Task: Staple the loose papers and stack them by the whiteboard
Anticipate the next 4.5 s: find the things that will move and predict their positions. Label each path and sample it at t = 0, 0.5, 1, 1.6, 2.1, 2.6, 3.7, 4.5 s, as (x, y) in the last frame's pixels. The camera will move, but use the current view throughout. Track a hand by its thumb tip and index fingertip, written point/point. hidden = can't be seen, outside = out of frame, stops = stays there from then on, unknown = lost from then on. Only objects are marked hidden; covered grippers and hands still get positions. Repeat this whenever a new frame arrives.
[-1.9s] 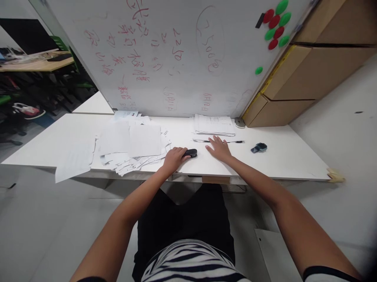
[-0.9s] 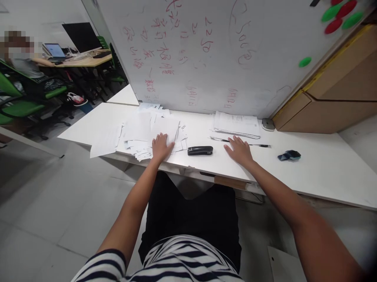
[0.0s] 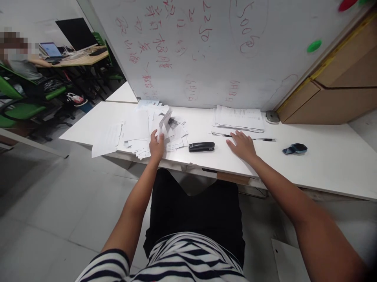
printed text sheets: (164, 123) (168, 126) (165, 131) (216, 160) (219, 157) (220, 158) (237, 175) (228, 178)
left hand: (162, 134)/(157, 130) (163, 139)/(160, 133) (154, 136)/(154, 134) (192, 153)/(188, 160) (202, 151)/(204, 148) (204, 153)/(204, 153) (207, 155)/(203, 148) (207, 157)/(204, 149)
right hand: (228, 140)/(231, 134) (228, 141)/(231, 134) (229, 140)/(235, 127) (237, 161)/(229, 148) (234, 156)/(235, 149) (233, 160)/(230, 152) (252, 184)/(247, 176) (244, 186)/(239, 177)

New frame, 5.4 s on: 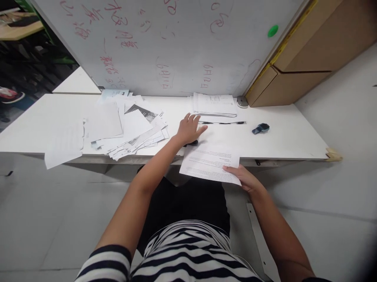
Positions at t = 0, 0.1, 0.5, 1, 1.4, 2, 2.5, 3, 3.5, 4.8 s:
black stapler: (190, 143) (186, 142) (183, 143) (188, 142) (186, 142) (185, 139) (186, 141) (185, 141) (186, 140) (182, 142)
printed text sheets: (211, 162) (211, 162) (211, 162) (211, 163) (212, 165) (213, 169) (210, 170) (219, 126) (213, 104) (213, 105)
left hand: (205, 127)/(200, 118) (207, 130)/(200, 119) (208, 133)/(200, 120) (202, 128)/(200, 117) (189, 146)/(185, 135) (186, 141)/(182, 134) (188, 142)/(183, 138) (188, 142)/(183, 138) (189, 142)/(181, 140) (157, 128)/(154, 125)
right hand: (223, 167)/(218, 161) (223, 166)/(218, 161) (224, 165)/(219, 161) (223, 166)/(218, 161) (225, 168)/(220, 161) (229, 173)/(222, 164) (224, 172)/(218, 165) (232, 137)/(233, 128) (223, 107)/(225, 103) (203, 142)/(213, 126)

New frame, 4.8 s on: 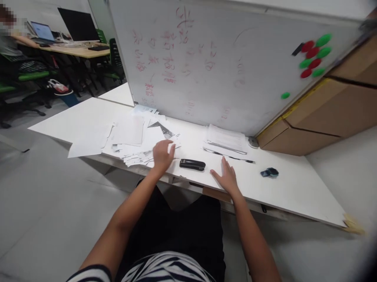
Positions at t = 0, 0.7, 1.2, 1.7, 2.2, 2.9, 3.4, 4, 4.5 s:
blank white sheets: (154, 136) (152, 133) (156, 132) (210, 172) (212, 192) (202, 166) (203, 167) (206, 172) (227, 193)
left hand: (174, 146)/(173, 142) (157, 141)/(157, 145) (153, 140)/(152, 147) (206, 190)/(216, 188) (201, 191)/(193, 170) (185, 164)/(183, 164) (190, 169)/(189, 167) (200, 175)/(200, 172) (196, 166)/(195, 160)
right hand: (212, 169)/(223, 157) (214, 168)/(226, 156) (214, 167)/(224, 156) (234, 185)/(227, 173) (234, 203)/(226, 196) (218, 174)/(214, 169) (213, 174)/(213, 171) (220, 184)/(217, 180) (237, 206)/(235, 207)

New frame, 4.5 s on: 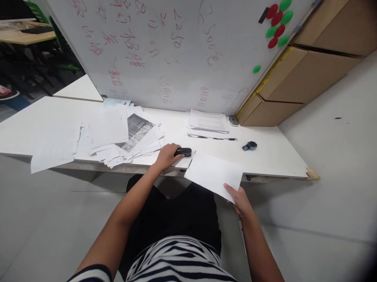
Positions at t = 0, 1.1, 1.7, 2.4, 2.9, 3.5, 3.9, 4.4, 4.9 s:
blank white sheets: (214, 174) (207, 175) (201, 174) (201, 172) (200, 173) (200, 178) (212, 177) (208, 168) (214, 116)
left hand: (183, 155)/(181, 149) (184, 157)/(182, 151) (177, 139)/(181, 142) (200, 147)/(202, 136) (200, 143)/(199, 138) (178, 158)/(177, 151) (175, 153)/(172, 147) stops
right hand: (224, 183)/(223, 184) (218, 180)/(219, 184) (212, 180)/(213, 183) (212, 179)/(212, 179) (210, 180)/(210, 180) (212, 184)/(210, 184) (223, 186)/(221, 184) (219, 175)/(219, 174) (221, 121)/(223, 120)

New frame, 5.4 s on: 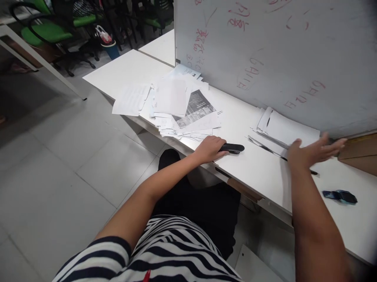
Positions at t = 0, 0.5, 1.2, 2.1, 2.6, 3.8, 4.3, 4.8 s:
white sheets with curled corner: (171, 96) (171, 96) (171, 96) (178, 93) (181, 94) (231, 169) (244, 170) (267, 172)
left hand: (229, 153)/(225, 146) (230, 158)/(236, 147) (184, 110)/(177, 99) (178, 110)/(177, 107) (187, 117)/(180, 107) (212, 170)/(224, 167) (218, 157)/(225, 143) (257, 153)/(261, 142)
right hand: (294, 142)/(324, 137) (256, 157)/(268, 146) (259, 157)/(271, 148) (260, 157)/(269, 150) (261, 157)/(270, 151) (266, 182)/(286, 157) (301, 194)/(284, 195) (304, 187)/(296, 174)

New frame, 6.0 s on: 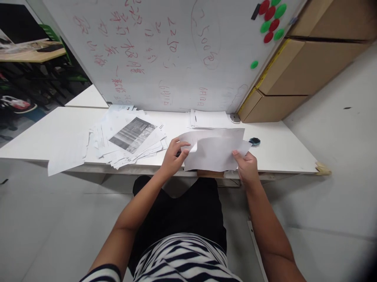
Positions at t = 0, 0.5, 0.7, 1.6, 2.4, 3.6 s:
white sheets with curled corner: (213, 150) (207, 154) (204, 155) (192, 154) (200, 167) (214, 157)
left hand: (188, 151)/(189, 145) (183, 153)/(184, 159) (181, 152)/(181, 158) (169, 160)/(171, 157) (178, 179)/(183, 178) (190, 161)/(189, 149)
right hand: (234, 151)/(231, 147) (227, 153)/(225, 150) (224, 154)/(222, 150) (211, 155)/(211, 151) (221, 159)/(216, 157) (223, 169)/(223, 170)

